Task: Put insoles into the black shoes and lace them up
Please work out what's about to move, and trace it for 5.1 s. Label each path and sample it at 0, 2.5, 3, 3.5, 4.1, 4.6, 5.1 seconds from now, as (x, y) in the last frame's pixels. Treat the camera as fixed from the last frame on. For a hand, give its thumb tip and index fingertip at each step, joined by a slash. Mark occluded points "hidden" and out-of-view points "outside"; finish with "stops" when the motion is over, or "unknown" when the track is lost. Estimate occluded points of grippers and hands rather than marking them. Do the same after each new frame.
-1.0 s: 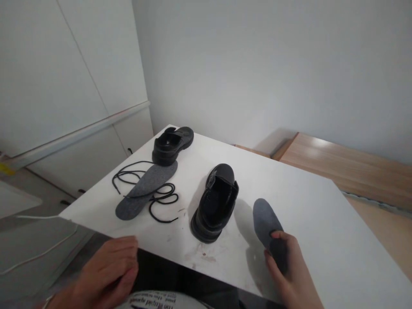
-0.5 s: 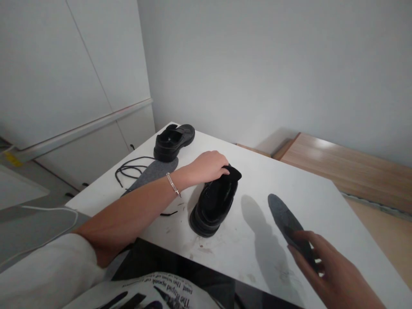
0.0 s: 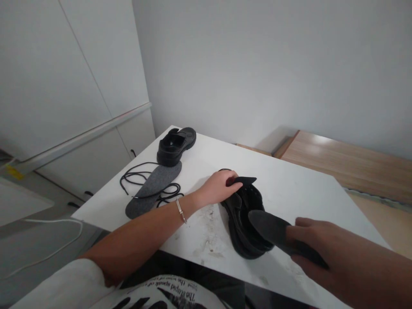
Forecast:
black shoe: (243, 215) (218, 212) (220, 213) (224, 213) stops
black shoelace: (169, 195) (169, 195) (169, 195) (169, 195) (169, 196) (293, 168) (271, 166)
left hand: (242, 184)/(238, 187) (235, 176)/(231, 181) (235, 176)/(228, 182) (232, 193)/(233, 177) (168, 182)/(166, 187) (191, 151)/(185, 154) (154, 130)/(156, 114)
right hand: (283, 247)/(288, 251) (214, 206)/(210, 197) (217, 213)/(218, 219) (221, 221)/(218, 214) (225, 208)/(219, 193) unknown

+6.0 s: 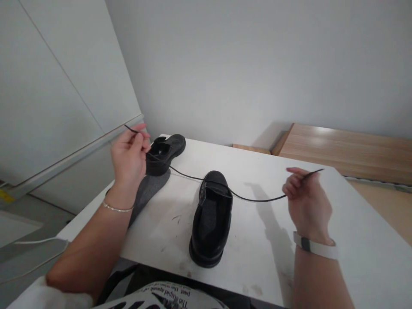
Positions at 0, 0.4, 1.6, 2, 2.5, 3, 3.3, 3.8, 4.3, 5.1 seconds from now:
left hand: (144, 132)/(144, 127) (196, 171)/(198, 172) (198, 186)/(200, 190) (199, 184)/(202, 189) (201, 183)/(206, 186) (199, 188)/(214, 188) (203, 191)/(216, 193) (211, 187)/(207, 192) (213, 188)/(213, 193) (216, 172)/(218, 175)
right hand: (317, 169)/(291, 173) (241, 190)/(242, 190) (230, 190)/(230, 192) (230, 189)/(230, 190) (230, 190)/(230, 192) (230, 193)/(230, 195) (231, 193)/(228, 193) (233, 194)/(227, 193) (226, 190)/(221, 195) (220, 173)/(218, 176)

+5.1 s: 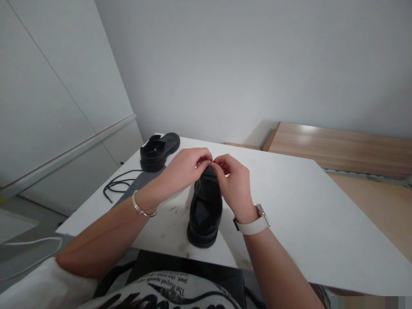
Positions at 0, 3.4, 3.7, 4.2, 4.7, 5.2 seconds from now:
left hand: (210, 163)/(212, 166) (233, 178)/(223, 154) (250, 109)/(246, 100) (154, 85)/(162, 85) (130, 130)/(133, 137) (201, 175)/(202, 178)

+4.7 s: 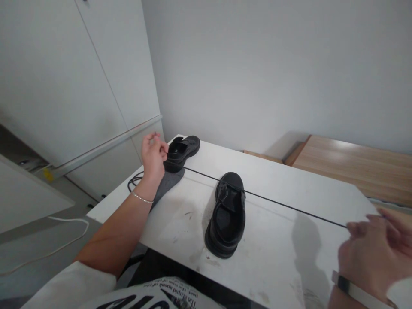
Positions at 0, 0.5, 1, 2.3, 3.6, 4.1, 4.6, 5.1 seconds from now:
black shoelace: (232, 186) (232, 188) (233, 188) (232, 188) (253, 189) (259, 177) (252, 182) (234, 189)
left hand: (160, 131)/(161, 138) (220, 184)/(221, 188) (221, 185)/(222, 188) (221, 186)/(223, 186) (252, 125)/(250, 125) (286, 136)/(272, 141) (261, 146)/(268, 127) (185, 149)/(183, 150)
right hand: (374, 213)/(377, 212) (250, 199)/(247, 192) (249, 196)/(246, 194) (236, 197)/(239, 195) (288, 149)/(284, 150) (274, 133)/(277, 138) (264, 156)/(262, 150) (324, 202)/(330, 207)

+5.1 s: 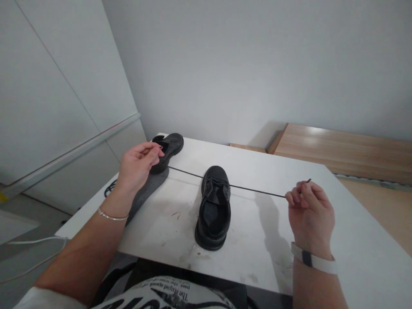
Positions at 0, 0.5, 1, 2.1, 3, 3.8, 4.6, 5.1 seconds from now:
left hand: (162, 148)/(161, 148) (205, 182)/(206, 183) (207, 185)/(208, 187) (212, 186)/(209, 190) (238, 160)/(232, 158) (200, 156)/(198, 157) (207, 191)/(208, 193) (212, 195)/(216, 190)
right hand: (297, 183)/(302, 187) (234, 191)/(231, 193) (232, 190)/(228, 191) (226, 191)/(221, 193) (228, 156)/(230, 155) (251, 169)/(248, 169) (231, 195)/(226, 196) (222, 200)/(218, 187)

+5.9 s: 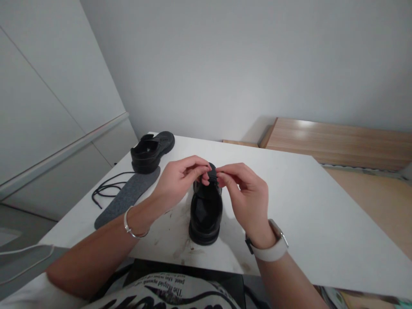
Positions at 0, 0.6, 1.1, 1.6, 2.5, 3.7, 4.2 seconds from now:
left hand: (208, 167)/(211, 170) (212, 180)/(215, 184) (209, 184)/(213, 188) (189, 174)/(185, 176) (214, 177)/(212, 187) (218, 185)/(216, 187) (211, 180)/(208, 179)
right hand: (221, 173)/(214, 174) (218, 171)/(209, 167) (211, 178)/(208, 177) (237, 180)/(234, 184) (219, 181)/(212, 179) (214, 182)/(209, 183) (213, 180)/(210, 183)

